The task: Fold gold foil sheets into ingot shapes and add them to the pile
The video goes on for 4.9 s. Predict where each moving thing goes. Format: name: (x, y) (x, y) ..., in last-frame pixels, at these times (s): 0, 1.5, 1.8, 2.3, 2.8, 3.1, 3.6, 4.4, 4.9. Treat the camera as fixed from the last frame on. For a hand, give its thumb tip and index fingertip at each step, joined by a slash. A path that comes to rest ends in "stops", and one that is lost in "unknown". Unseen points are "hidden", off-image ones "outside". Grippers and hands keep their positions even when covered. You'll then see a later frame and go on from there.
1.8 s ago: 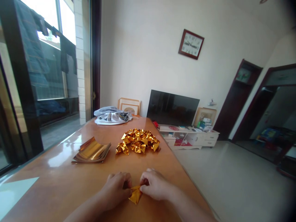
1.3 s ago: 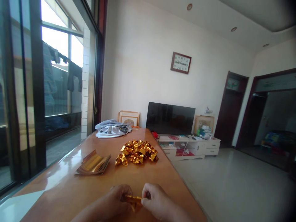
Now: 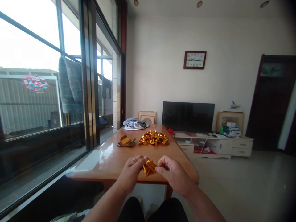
folded gold foil ingot: (149, 167) (143, 167) (144, 169) (146, 176) (149, 181) (149, 182) (151, 183) (150, 170) (150, 168)
left hand: (148, 158)/(149, 166) (146, 163)/(144, 170) (152, 169)/(152, 172) (144, 165)/(144, 172) (149, 170)/(146, 177) (147, 166)/(145, 178) (146, 164)/(146, 175) (149, 167)/(148, 170) (150, 166)/(149, 166)
right hand: (157, 168)/(160, 169) (158, 165)/(156, 171) (152, 171)/(154, 175) (153, 176)/(154, 179) (150, 175)/(152, 181) (150, 177)/(154, 182) (152, 175)/(155, 181) (153, 169)/(154, 175) (153, 169)/(153, 175)

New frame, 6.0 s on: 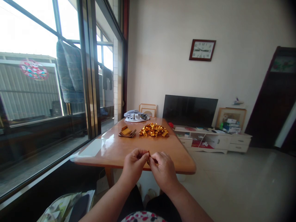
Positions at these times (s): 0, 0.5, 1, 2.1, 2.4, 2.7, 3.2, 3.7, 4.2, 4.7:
folded gold foil ingot: (148, 158) (148, 158) (147, 162) (149, 172) (146, 165) (144, 162) (146, 166) (149, 173) (148, 172) (150, 159)
left hand: (150, 154)/(148, 155) (149, 154)/(147, 156) (149, 153)/(147, 159) (150, 157)/(147, 162) (145, 152)/(144, 158) (141, 150)/(140, 156) (145, 157)/(144, 162) (148, 164)/(147, 166) (152, 165)/(148, 173) (149, 159)/(151, 160)
right hand: (151, 158)/(152, 164) (151, 158)/(151, 164) (150, 160)/(151, 166) (149, 162)/(152, 168) (149, 161)/(148, 165) (150, 160)/(148, 162) (153, 161)/(153, 167) (155, 165)/(159, 172) (158, 157)/(159, 166) (156, 158)/(153, 157)

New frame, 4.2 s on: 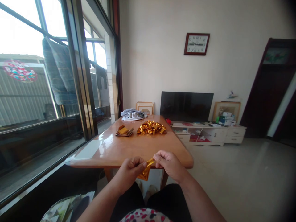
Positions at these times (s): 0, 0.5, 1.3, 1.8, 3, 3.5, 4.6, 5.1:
folded gold foil ingot: (146, 170) (146, 158) (148, 159) (148, 159) (151, 166) (153, 171) (138, 170) (135, 166)
left hand: (149, 164)/(146, 171) (146, 157)/(148, 158) (147, 159)/(149, 159) (147, 160)/(149, 160) (153, 160)/(152, 168) (154, 164)/(153, 172) (127, 180)/(135, 168) (126, 169)/(130, 166)
right hand: (155, 155)/(156, 163) (153, 156)/(150, 155) (152, 155)/(152, 157) (151, 155)/(152, 156) (154, 155)/(153, 158) (159, 154)/(158, 162) (144, 158)/(144, 162) (142, 154)/(143, 160)

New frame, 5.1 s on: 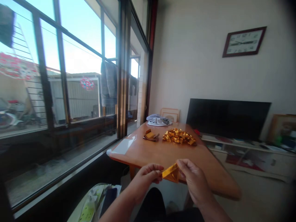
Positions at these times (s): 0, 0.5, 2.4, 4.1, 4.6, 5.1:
right hand: (179, 162)/(178, 169) (182, 162)/(179, 163) (177, 174)/(177, 172) (176, 174)/(171, 169) (177, 174)/(174, 172) (177, 174)/(175, 171)

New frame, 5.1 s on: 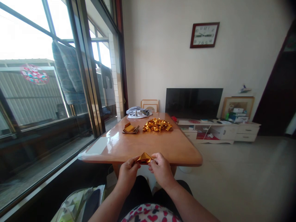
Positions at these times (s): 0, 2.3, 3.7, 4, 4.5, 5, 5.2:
folded gold foil ingot: (145, 158) (140, 162) (139, 167) (139, 167) (140, 166) (139, 165) (139, 164)
left hand: (141, 164)/(142, 157) (142, 165)/(143, 167) (137, 157)/(138, 163) (139, 156)/(141, 162) (138, 155)/(141, 159) (136, 155)/(142, 156) (135, 155)/(141, 157)
right hand: (151, 160)/(150, 158) (143, 167)/(140, 164) (148, 176)/(143, 177) (147, 176)/(143, 177) (147, 175)/(142, 176) stops

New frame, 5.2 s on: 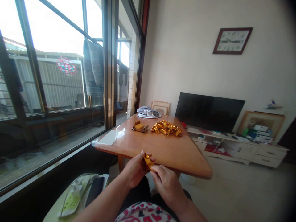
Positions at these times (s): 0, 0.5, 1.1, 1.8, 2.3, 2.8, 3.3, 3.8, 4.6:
folded gold foil ingot: (148, 161) (155, 156) (162, 148) (162, 142) (163, 139) (163, 139) (162, 139) (161, 140) (160, 141)
left hand: (145, 152)/(150, 155) (149, 150)/(155, 154) (161, 153)/(163, 148) (160, 146)/(161, 145) (160, 140)/(159, 140) (161, 140)/(162, 142) (162, 140)/(163, 141) (160, 143)/(159, 143) (159, 138)/(160, 140)
right hand: (154, 173)/(150, 171) (160, 163)/(158, 163) (165, 154)/(163, 152) (165, 148)/(163, 145) (167, 142)/(165, 142) (169, 142)/(167, 142) (168, 143)/(165, 143) (167, 143)/(164, 143) (166, 144)/(163, 145)

